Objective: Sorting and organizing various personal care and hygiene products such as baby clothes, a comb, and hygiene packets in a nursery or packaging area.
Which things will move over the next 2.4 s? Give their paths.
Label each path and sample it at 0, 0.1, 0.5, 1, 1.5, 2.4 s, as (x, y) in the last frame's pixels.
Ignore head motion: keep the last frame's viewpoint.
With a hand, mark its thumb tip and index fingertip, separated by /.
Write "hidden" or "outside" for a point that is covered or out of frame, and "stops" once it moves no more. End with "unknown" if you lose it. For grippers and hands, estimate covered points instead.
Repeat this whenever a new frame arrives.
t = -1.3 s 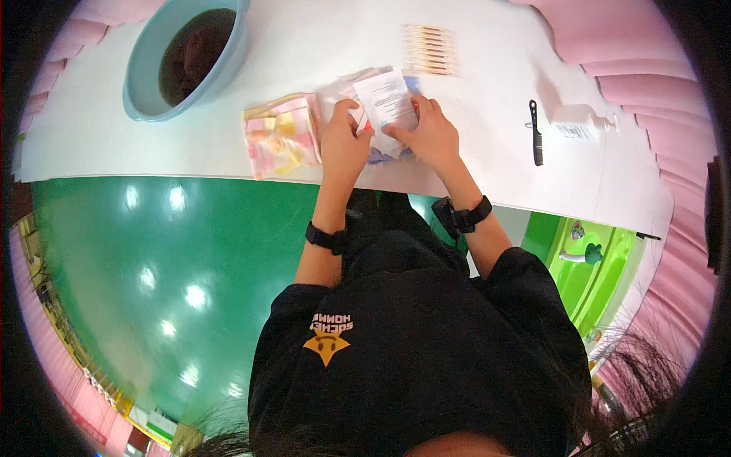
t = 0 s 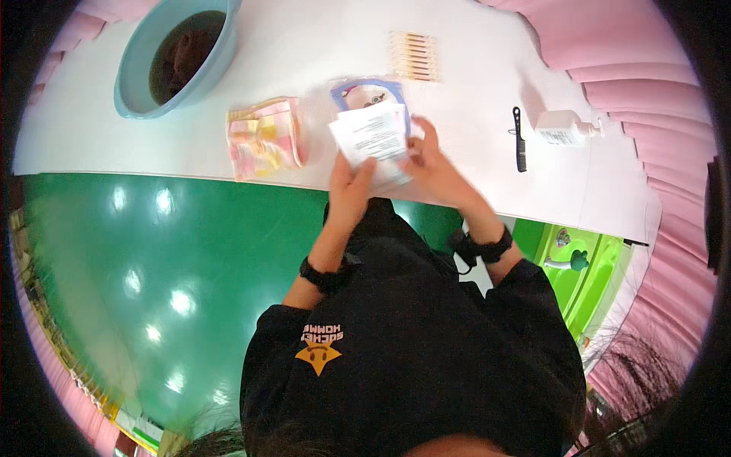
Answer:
white printed hygiene packets: (372, 141) (345, 145) (312, 155) (348, 145) (371, 137) (314, 157)
clear pack of cotton swabs: (413, 56) (413, 56) (408, 53) (405, 145) (387, 171) (326, 174)
left hand: (370, 161)/(361, 140) (342, 158)/(333, 139) (308, 166)/(299, 152) (341, 162)/(330, 138) (354, 166)/(354, 143) (306, 171)/(309, 160)
right hand: (398, 162)/(413, 122) (425, 103)/(450, 80) (404, 71)/(443, 56) (417, 146)/(411, 132) (399, 160)/(397, 158) (395, 135)/(422, 109)

